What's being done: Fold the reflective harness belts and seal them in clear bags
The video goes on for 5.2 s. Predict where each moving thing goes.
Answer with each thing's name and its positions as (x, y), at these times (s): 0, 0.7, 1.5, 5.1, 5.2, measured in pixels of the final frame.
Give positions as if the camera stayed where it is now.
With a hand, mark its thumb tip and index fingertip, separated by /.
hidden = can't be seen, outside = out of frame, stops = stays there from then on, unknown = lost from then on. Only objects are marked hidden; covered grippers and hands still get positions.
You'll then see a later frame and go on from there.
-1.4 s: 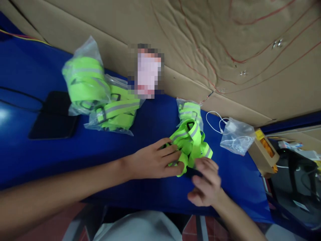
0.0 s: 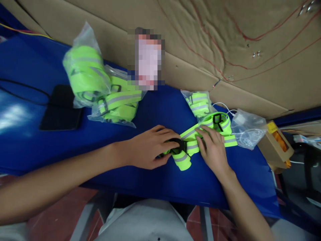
neon green reflective harness belt: (201, 139) (203, 140) (200, 147) hidden (200, 134)
left hand: (172, 155)/(182, 148) (171, 150)/(177, 141) (169, 152)/(176, 145) unknown
right hand: (198, 138)/(196, 130) (185, 161)/(180, 149) (179, 157)/(181, 147) unknown

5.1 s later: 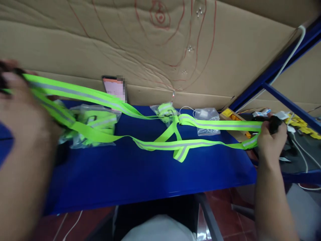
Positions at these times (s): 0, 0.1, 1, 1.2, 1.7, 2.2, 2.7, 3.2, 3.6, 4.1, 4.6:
neon green reflective harness belt: hidden (174, 134) (164, 140) (163, 139) (164, 141) (163, 142) (158, 127) (167, 120) (163, 133) (165, 138) (166, 164)

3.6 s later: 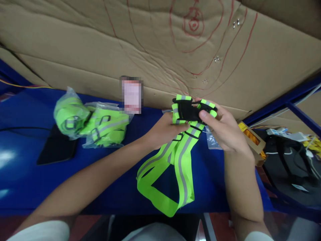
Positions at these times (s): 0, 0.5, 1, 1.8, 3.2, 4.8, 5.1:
neon green reflective harness belt: (181, 147) (183, 154) (177, 178) (169, 182) (183, 156) (177, 179) (173, 174)
left hand: (193, 127)/(195, 120) (184, 111)/(201, 129) (181, 169)/(184, 159) (177, 154)/(189, 173) (173, 157)/(177, 166) (185, 192)/(198, 193) (181, 178)/(192, 182)
right hand: (201, 114)/(197, 102) (196, 122)/(190, 116) (179, 157)/(175, 144) (183, 165)/(174, 149) (204, 142)/(206, 131) (191, 176)/(189, 159) (188, 170)/(178, 158)

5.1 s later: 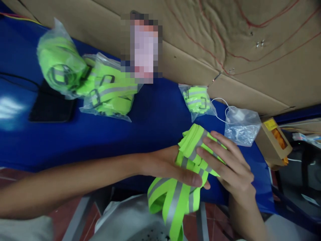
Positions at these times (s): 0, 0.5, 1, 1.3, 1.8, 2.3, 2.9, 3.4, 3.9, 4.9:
neon green reflective harness belt: (190, 167) (187, 161) (188, 162) (185, 161) (188, 157) (189, 159) (189, 159) (190, 158) (190, 154) (186, 142)
left hand: (207, 181)/(211, 181) (202, 162)/(201, 161) (198, 164)/(203, 160) (193, 155)/(200, 142) (197, 171)/(197, 142) (192, 164)/(192, 135) (198, 172)/(206, 152) (201, 165)/(203, 159) (196, 158)/(198, 155) (191, 162)/(196, 130)
right hand: (206, 165)/(200, 151) (207, 160)/(203, 130) (199, 151)/(200, 139) (199, 160)/(195, 146) (195, 160)/(192, 131) (187, 160)/(190, 137) (197, 157)/(194, 137) (199, 153)/(195, 136) (192, 155)/(198, 135) (190, 153)/(195, 131)

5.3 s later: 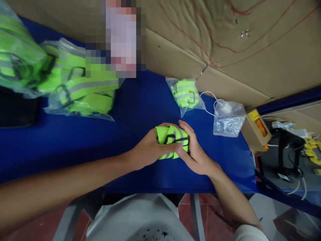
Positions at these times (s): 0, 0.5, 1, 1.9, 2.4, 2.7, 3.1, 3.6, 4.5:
neon green reflective harness belt: (173, 141) (173, 135) (177, 142) (175, 139) (171, 129) (171, 129) (171, 128) (178, 143) (179, 148)
clear zip bag: (229, 118) (229, 117) (204, 123) (200, 119) (202, 121) (206, 124) (205, 128) (194, 145) (194, 148)
left hand: (186, 144)/(181, 132) (183, 137)/(181, 124) (184, 148)/(183, 132) (186, 144)/(186, 127) (182, 127)/(177, 116) (183, 129)/(175, 117) (181, 123)/(176, 118) (186, 150)/(185, 125) (190, 147)/(188, 124)
right hand: (177, 151)/(180, 123) (223, 134)/(220, 132) (188, 133)/(184, 134) (193, 132)/(192, 126) (189, 138)/(189, 131) (184, 143)/(187, 133) (197, 148)/(203, 143) (177, 164)/(188, 127) (172, 164)/(182, 132)

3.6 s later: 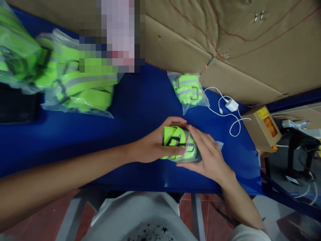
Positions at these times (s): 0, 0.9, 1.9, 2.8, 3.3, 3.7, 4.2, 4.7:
neon green reflective harness belt: (179, 143) (179, 148) (190, 140) (205, 138) (184, 150) (178, 162) (170, 162) (169, 158)
clear zip bag: (196, 146) (195, 149) (193, 145) (203, 141) (182, 157) (175, 167) (171, 159) (171, 154)
left hand: (187, 150)/(186, 124) (190, 148)/(190, 123) (184, 138)/(189, 138) (191, 163)/(191, 128) (189, 146)/(185, 123) (191, 149)/(193, 142) (187, 137)/(187, 128) (181, 126)/(187, 131)
right hand: (177, 165)/(189, 126) (172, 164)/(183, 132) (182, 148)/(195, 124) (189, 147)/(220, 119) (198, 155)/(194, 135) (192, 156)/(181, 142) (201, 147)/(197, 145) (198, 138)/(199, 131)

